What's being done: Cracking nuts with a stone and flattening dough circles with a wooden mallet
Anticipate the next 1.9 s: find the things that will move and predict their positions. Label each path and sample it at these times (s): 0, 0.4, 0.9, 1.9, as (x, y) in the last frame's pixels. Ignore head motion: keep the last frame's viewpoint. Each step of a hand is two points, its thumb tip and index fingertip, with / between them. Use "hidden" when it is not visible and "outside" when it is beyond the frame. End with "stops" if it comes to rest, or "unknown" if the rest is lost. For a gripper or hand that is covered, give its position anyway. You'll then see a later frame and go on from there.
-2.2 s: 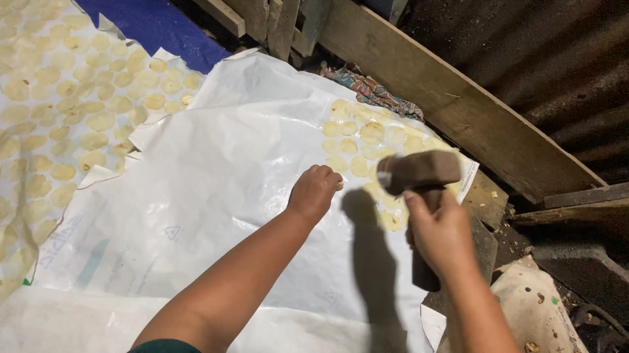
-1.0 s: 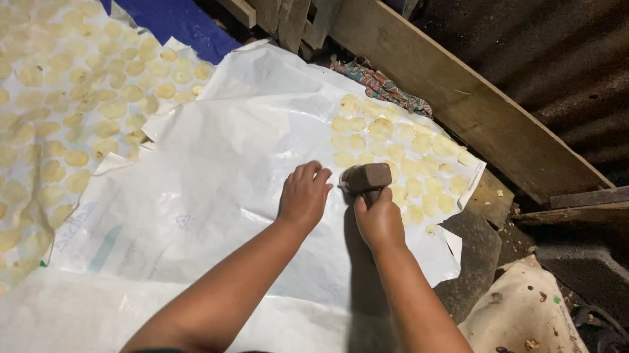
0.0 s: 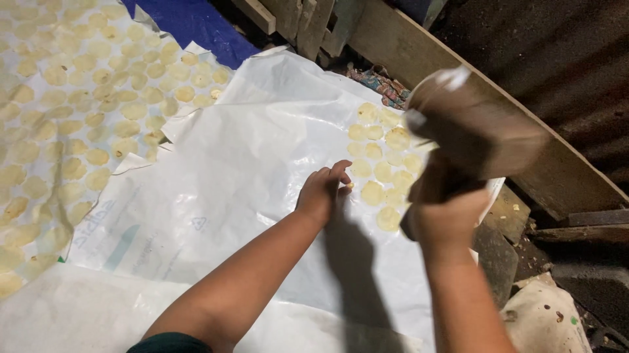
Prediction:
wooden mallet: (460, 157) (379, 177) (378, 230) (429, 283)
white plastic sheet with yellow discs: (270, 184) (270, 184) (270, 184) (330, 188)
left hand: (348, 182)/(346, 163) (318, 187)/(329, 170) (327, 188)/(326, 171) (354, 186)/(347, 158)
right hand: (424, 166)/(430, 164) (364, 183)/(382, 188) (372, 247)/(386, 245) (487, 189)/(488, 191)

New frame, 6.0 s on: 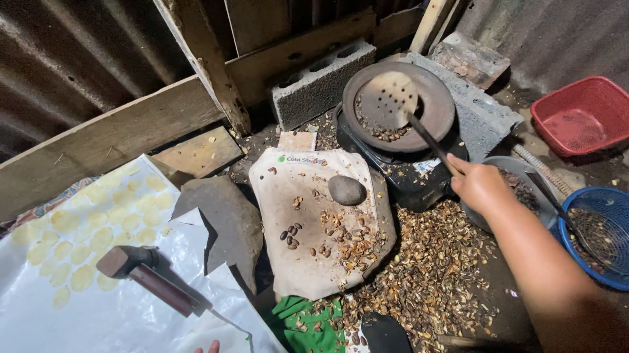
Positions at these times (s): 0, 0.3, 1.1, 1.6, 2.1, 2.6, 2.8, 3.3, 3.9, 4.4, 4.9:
round grey stone: (347, 190) (347, 190) (346, 188) (353, 204) (348, 216) (319, 217) (321, 214) (326, 222) (311, 214) stops
right hand: (460, 182)/(452, 159) (439, 167)/(440, 149) (355, 200)/(347, 175) (347, 212)/(349, 193) (348, 226)/(343, 205) (318, 227)/(310, 205) (315, 222)/(311, 205) (328, 232)/(320, 212) (310, 223)/(302, 205) (317, 227)/(308, 207) (314, 223)/(311, 204)

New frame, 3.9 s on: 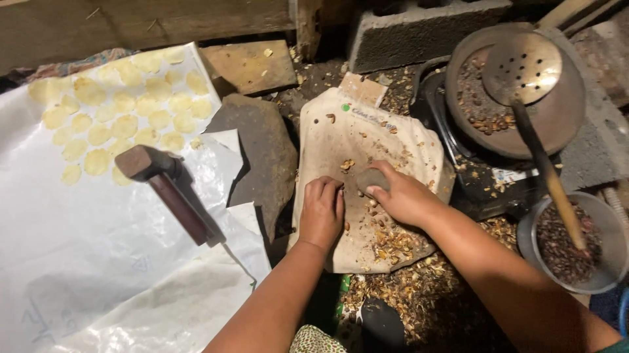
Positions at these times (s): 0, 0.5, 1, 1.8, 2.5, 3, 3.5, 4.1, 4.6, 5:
round grey stone: (372, 181) (378, 189) (372, 182) (358, 185) (350, 183) (358, 184) (346, 191) (358, 186) (358, 180) (352, 181)
bunch of dark roasted nuts: (340, 188) (350, 192) (346, 192) (339, 191) hidden hidden (327, 191) (325, 190) (325, 190) hidden
left hand: (342, 193)/(342, 186) (359, 199)/(347, 193) (342, 202)/(343, 188) (340, 197)/(339, 186) (336, 197)/(333, 182) (330, 195)/(330, 185) (327, 197)/(327, 184) (327, 193)/(325, 188) (326, 191)/(326, 185) (340, 199)/(333, 185)
right hand: (373, 193)/(369, 169) (379, 201)/(375, 174) (373, 193)/(375, 170) (359, 199)/(353, 176) (350, 202)/(350, 177) (356, 197)/(362, 174) (349, 205)/(340, 182) (354, 202)/(346, 179) (347, 193)/(354, 172) (356, 196)/(352, 166)

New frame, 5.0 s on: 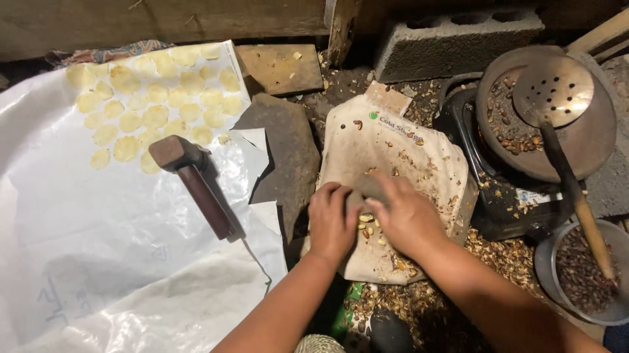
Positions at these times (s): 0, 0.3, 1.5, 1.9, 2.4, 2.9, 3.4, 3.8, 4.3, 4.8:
round grey stone: (371, 190) (376, 193) (368, 192) (403, 187) (415, 194) (404, 191) (407, 207) (407, 207) (421, 210) (435, 213)
left hand: (358, 206)/(352, 192) (336, 210)/(342, 202) (348, 209)/(346, 187) (364, 236)/(368, 229) (374, 223)/(369, 217) (363, 218)/(355, 194) (365, 219)/(361, 190) (365, 218)/(360, 190) (357, 272)/(352, 242) (351, 297)/(350, 269)
right hand: (376, 204)/(374, 176) (375, 204)/(377, 179) (363, 204)/(368, 179) (397, 200)/(400, 174) (413, 205)/(418, 182) (400, 199)/(405, 174) (400, 214)/(412, 196) (387, 215)/(401, 209) (398, 202)/(396, 198) (401, 203)/(402, 200)

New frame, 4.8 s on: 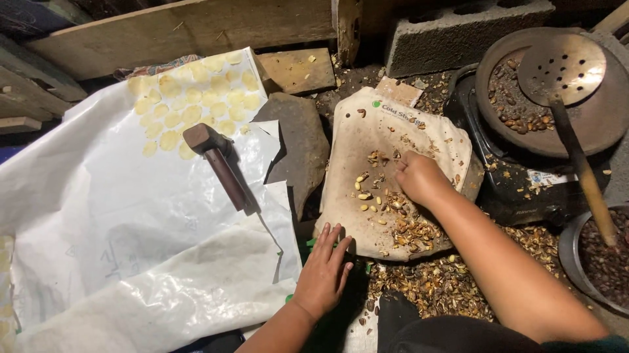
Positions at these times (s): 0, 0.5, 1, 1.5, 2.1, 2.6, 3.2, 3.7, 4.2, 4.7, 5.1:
round grey stone: (426, 180) (442, 183) (442, 183) (442, 183) (442, 183) (442, 183) (442, 183) (442, 183) (442, 183) hidden hidden
handful of pale nut kernels: (365, 194) (365, 194) (365, 194) (380, 196) (362, 233) (349, 246) (343, 229) (339, 224) (336, 218) (328, 189) (249, 178)
left hand: (350, 262)/(349, 237) (362, 263)/(363, 239) (366, 208)/(376, 198) (362, 188)/(365, 182) (365, 234)/(368, 234) (344, 225)/(347, 238) (351, 222)/(358, 219) (373, 215)/(372, 209) (332, 204)/(342, 201) (321, 181)/(330, 180) (74, 164)/(99, 164)
right hand: (400, 177)/(402, 175) (405, 202)/(402, 197) (403, 200)/(409, 196) (405, 192)/(398, 189) (367, 186)/(361, 184) (386, 202)/(383, 199) (390, 225)/(387, 218) (378, 200)/(383, 197) (363, 190)/(366, 190) (390, 169)/(384, 164) (223, 164)/(229, 156)

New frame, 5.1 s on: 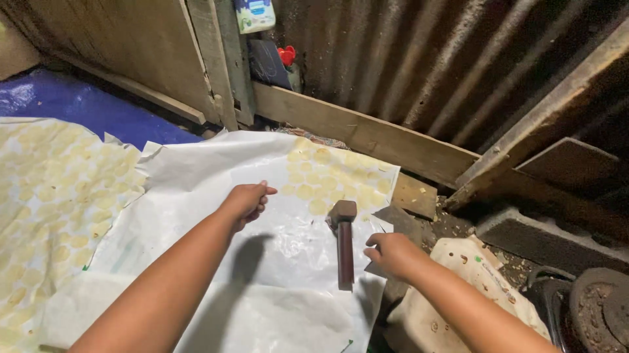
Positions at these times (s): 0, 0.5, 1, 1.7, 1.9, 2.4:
wooden mallet: (344, 237) (331, 219) (311, 171) (296, 199) (299, 173) (298, 195)
handful of pale nut kernels: (346, 260) (278, 206) hidden hidden hidden hidden
left hand: (264, 183)/(272, 191) (278, 208)/(280, 207) (285, 211)/(283, 207) (276, 213)/(275, 213) (274, 213)/(277, 212) (266, 207)/(263, 209)
right hand: (369, 252)/(369, 247) (322, 219)/(338, 222) (306, 176)/(311, 178) (286, 201)/(301, 206) (292, 177)/(300, 181) (288, 199)/(304, 204)

